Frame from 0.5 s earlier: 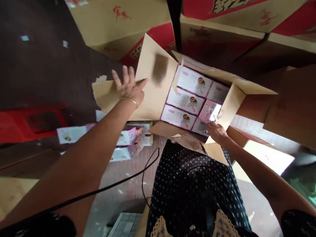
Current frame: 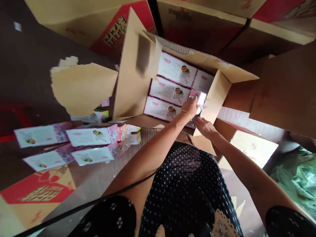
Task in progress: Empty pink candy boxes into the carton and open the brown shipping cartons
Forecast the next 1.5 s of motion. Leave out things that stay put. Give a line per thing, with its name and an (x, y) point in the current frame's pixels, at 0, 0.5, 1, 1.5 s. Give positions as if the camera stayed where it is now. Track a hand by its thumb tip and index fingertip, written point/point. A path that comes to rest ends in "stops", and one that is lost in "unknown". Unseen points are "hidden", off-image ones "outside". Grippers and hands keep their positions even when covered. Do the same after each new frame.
brown shipping carton: (178, 92) (188, 97) (188, 100) (190, 103)
pink and white candy box: (198, 100) (208, 105) stops
small box cutter: hidden (230, 142) (231, 138) (235, 136)
left hand: (197, 106)/(196, 96) (195, 104)/(193, 95) (192, 103)/(191, 101) (190, 126)/(187, 126)
right hand: (197, 123)/(196, 125) (228, 140)/(224, 139) (228, 137)/(232, 132) (229, 135)/(228, 137)

